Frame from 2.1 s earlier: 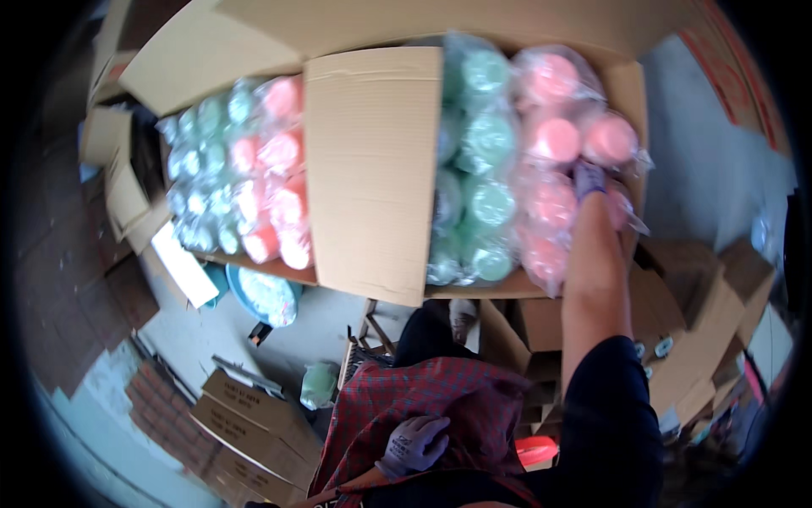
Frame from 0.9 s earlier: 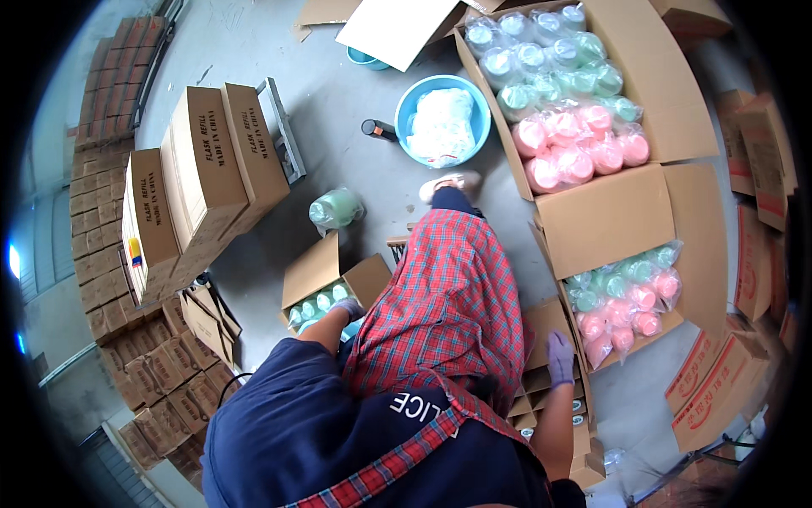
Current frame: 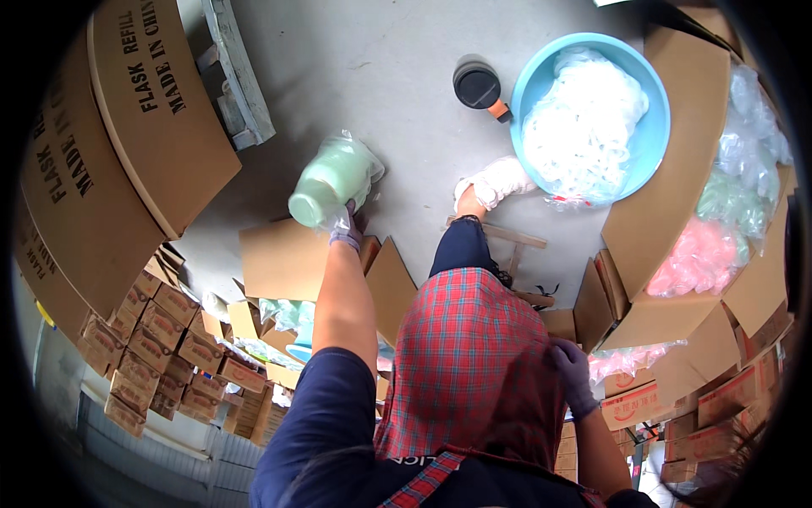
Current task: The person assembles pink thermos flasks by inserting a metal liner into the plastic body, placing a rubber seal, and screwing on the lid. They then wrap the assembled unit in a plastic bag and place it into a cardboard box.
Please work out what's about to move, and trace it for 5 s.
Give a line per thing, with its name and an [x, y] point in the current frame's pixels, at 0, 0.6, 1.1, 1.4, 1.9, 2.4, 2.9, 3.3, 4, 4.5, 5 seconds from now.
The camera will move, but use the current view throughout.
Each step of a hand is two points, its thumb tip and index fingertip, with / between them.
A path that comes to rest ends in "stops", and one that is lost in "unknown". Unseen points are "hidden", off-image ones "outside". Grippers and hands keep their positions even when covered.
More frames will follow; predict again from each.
green flask in plastic bag: [334, 182] [711, 455] [622, 448] [643, 405] [644, 353] [648, 400] stops
small folding stool with woven seat: [514, 264] [514, 264] [514, 264] [514, 264] [514, 264] [514, 264] [499, 311] [486, 345] [496, 356] [492, 383] [486, 410]
left hand: [346, 202]/[343, 202] [587, 415]/[597, 414] [558, 445]/[569, 437] [536, 426]/[538, 418] [552, 422]/[554, 414] [541, 425]/[543, 418] [644, 357]/[658, 329] unknown
right hand: [553, 347]/[549, 340] [599, 417]/[592, 386] [593, 412]/[591, 407] [636, 368]/[632, 363] [643, 319]/[638, 314] [625, 355]/[621, 352] [458, 410]/[444, 403] [531, 412]/[527, 402] [496, 418]/[481, 407] [527, 448]/[521, 431] [483, 424]/[474, 405]

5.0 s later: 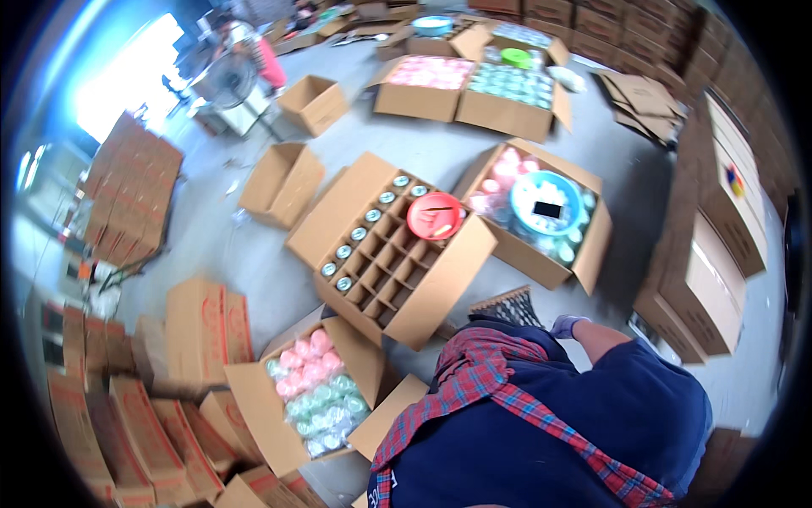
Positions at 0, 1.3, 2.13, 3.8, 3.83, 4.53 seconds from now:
small folding stool with woven seat: [505, 310] [558, 307] [574, 312] stops
blue and orange tape dispenser: [735, 180] hidden hidden [735, 158] [730, 165] [625, 214]
left hand: [402, 395]/[406, 401] [376, 339]/[368, 343] [456, 225]/[451, 227] [533, 316]/[518, 333] [539, 330]/[524, 347] [526, 247]/[512, 260]
right hand: [546, 334]/[551, 334] [546, 308]/[543, 311] [457, 364]/[450, 368] [724, 188]/[727, 197] [725, 195]/[730, 203] [641, 256]/[635, 256]

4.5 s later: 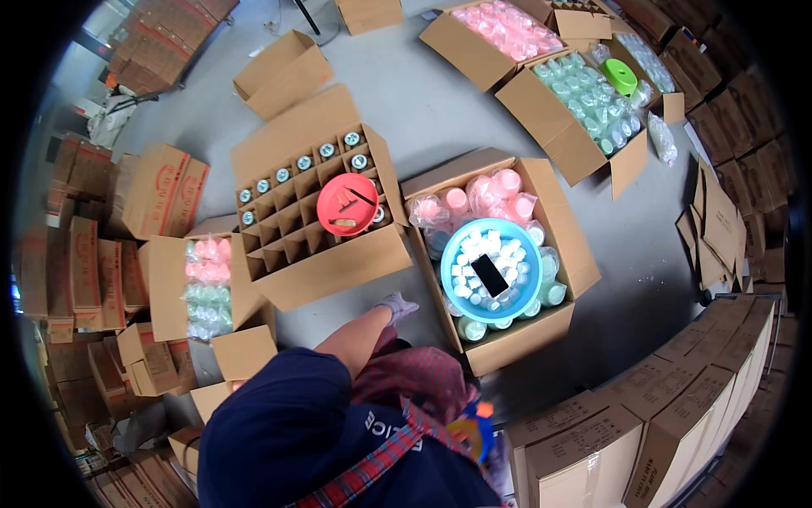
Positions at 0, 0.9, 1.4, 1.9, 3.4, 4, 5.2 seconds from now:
blue and orange tape dispenser: [472, 432] [416, 435] [448, 410] [463, 414] [394, 242] [362, 183] [349, 166]
blue basin with white caps and phone: [491, 271] [373, 254] [269, 217] stops
red basin with tools: [348, 204] [348, 204] [348, 204] [348, 204] [333, 253] [331, 267] [329, 260]
left hand: [420, 306]/[403, 304] [309, 293]/[316, 292] [255, 257]/[265, 258] [329, 232]/[331, 249] [323, 300]/[323, 296] [323, 319]/[323, 317] [332, 319]/[331, 316]
right hand: [493, 446]/[500, 431] [425, 435]/[445, 424] [446, 411]/[471, 406] [464, 416]/[490, 404] [387, 256]/[416, 225] [358, 201]/[381, 167] [345, 180]/[367, 147]

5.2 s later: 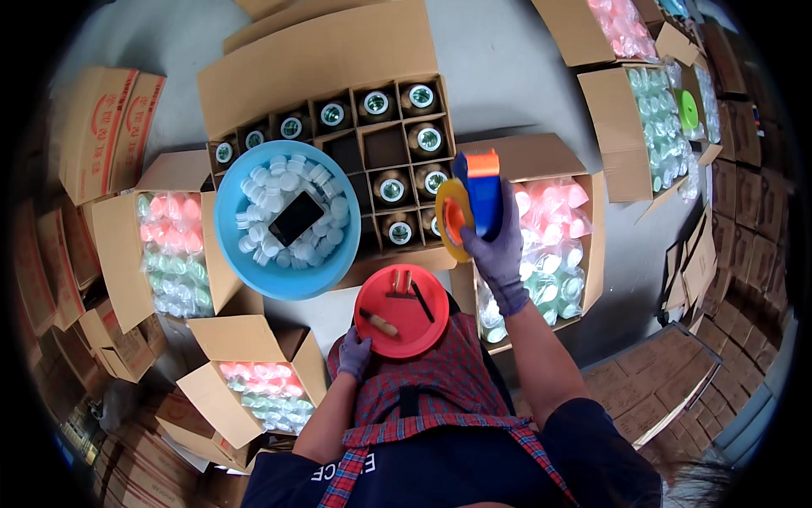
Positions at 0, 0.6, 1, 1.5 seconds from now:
blue and orange tape dispenser: [469, 203] [486, 237] [408, 226] [254, 276]
blue basin with white caps and phone: [287, 220] [287, 220] [298, 285] [284, 361]
red basin with tools: [401, 311] [402, 222] stops
left hand: [369, 338]/[363, 329] [348, 266]/[368, 262] [331, 349]/[336, 335] [347, 401]/[352, 388]
right hand: [463, 230]/[505, 182] [483, 260]/[518, 216] [416, 261]/[440, 194] [285, 315]/[256, 247]

